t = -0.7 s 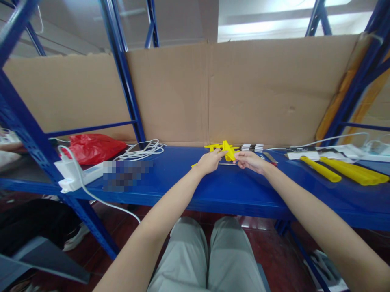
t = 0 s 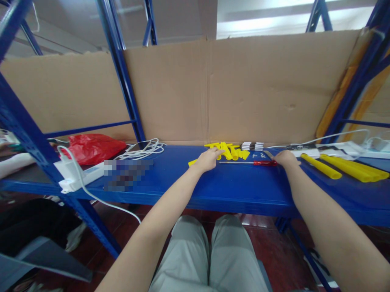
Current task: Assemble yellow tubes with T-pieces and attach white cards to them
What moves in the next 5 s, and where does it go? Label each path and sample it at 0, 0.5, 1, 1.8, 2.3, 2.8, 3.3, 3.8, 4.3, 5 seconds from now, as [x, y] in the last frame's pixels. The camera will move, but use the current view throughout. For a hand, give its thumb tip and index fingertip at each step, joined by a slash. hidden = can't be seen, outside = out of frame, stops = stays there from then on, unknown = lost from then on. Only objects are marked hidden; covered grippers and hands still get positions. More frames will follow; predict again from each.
flat silver-white blade: [269, 155] [269, 155] [269, 155] [234, 150] [231, 156] [234, 152] [231, 153] [232, 154] stops
left hand: [214, 157]/[223, 152] [215, 157]/[224, 152] [215, 157]/[224, 152] [217, 158]/[225, 155] [218, 158]/[226, 154] [219, 159]/[227, 155] [221, 159]/[229, 155] [219, 160]/[232, 154] [220, 160]/[234, 155] [221, 162]/[233, 157]

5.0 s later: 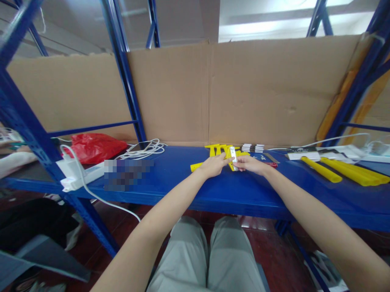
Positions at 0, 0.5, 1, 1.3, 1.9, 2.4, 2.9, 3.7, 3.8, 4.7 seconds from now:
right hand: [230, 166]/[237, 167] [233, 154]/[237, 159] [232, 152]/[238, 157] [232, 151]/[238, 157] [233, 160]/[236, 164] [231, 164]/[234, 166] [229, 163]/[235, 167] [252, 153]/[249, 155] [251, 154]/[249, 157] [240, 159]/[246, 156]

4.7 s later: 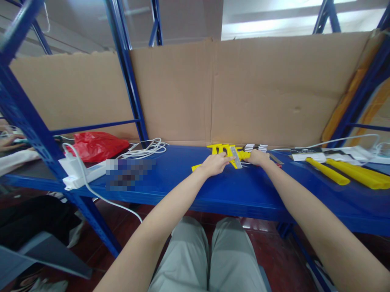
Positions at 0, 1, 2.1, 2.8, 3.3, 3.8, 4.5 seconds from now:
small yellow clamp plate: [246, 155] [248, 146] [241, 152] [236, 158] stops
left hand: [228, 162]/[233, 158] [227, 162]/[234, 157] [227, 162]/[233, 152] [227, 162]/[232, 148] [227, 162]/[233, 149] [227, 162]/[232, 149] [227, 163]/[232, 154]
right hand: [243, 159]/[248, 156] [257, 142]/[256, 144] [241, 151]/[241, 150] [232, 154]/[238, 155] [231, 153]/[239, 155] [229, 153]/[239, 156] [230, 155]/[237, 158]

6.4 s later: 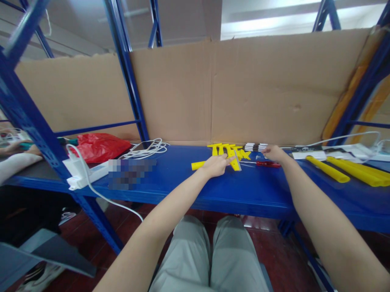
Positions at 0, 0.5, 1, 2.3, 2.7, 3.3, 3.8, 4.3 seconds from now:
flat silver-white blade: [238, 160] [240, 161] [241, 161] [244, 165] [244, 167] hidden hidden hidden
left hand: [227, 164]/[235, 157] [229, 164]/[236, 156] [228, 164]/[237, 158] [231, 166]/[241, 160] stops

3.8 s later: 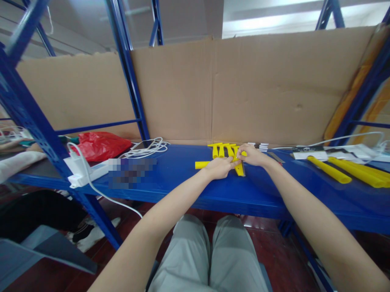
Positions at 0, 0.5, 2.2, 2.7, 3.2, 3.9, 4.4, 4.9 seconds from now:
yellow T-shaped scraper handle: [222, 164] [222, 164] [219, 161] [217, 160] [218, 161] [218, 161] [218, 161] [222, 153]
flat silver-white blade: hidden hidden hidden [239, 159] [240, 160] [240, 161] [241, 161] [236, 131]
small yellow clamp plate: [239, 166] [239, 166] [235, 160] [235, 160] [235, 162] [236, 162] [237, 162] [234, 136]
left hand: [230, 166]/[240, 160] [229, 166]/[241, 162] [226, 163]/[233, 151] [223, 160]/[233, 152] [224, 162]/[233, 155] [225, 163]/[234, 156] [225, 164]/[234, 156] [235, 144]/[236, 146]
right hand: [238, 156]/[237, 157] [237, 158]/[240, 156] [235, 162]/[234, 158] [246, 154]/[247, 155] [268, 157]/[266, 157] stops

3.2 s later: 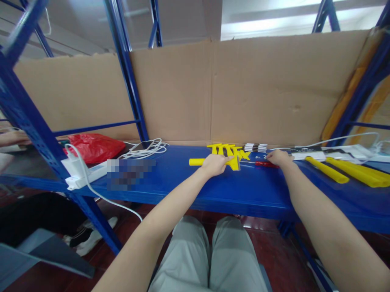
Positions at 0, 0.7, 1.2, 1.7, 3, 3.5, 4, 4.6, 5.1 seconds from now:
yellow T-shaped scraper handle: [217, 161] [217, 162] [217, 162] [222, 154] [218, 170] stops
flat silver-white blade: [239, 161] [239, 162] [240, 162] [235, 132] hidden hidden hidden hidden hidden
small yellow clamp plate: [235, 162] [235, 163] [236, 163] [233, 137] [224, 152] stops
left hand: [224, 163]/[232, 156] [224, 164]/[233, 157] [224, 164]/[233, 157] [234, 145]/[235, 147] [229, 159]/[231, 155] [230, 159]/[230, 156] [231, 157]/[231, 155] stops

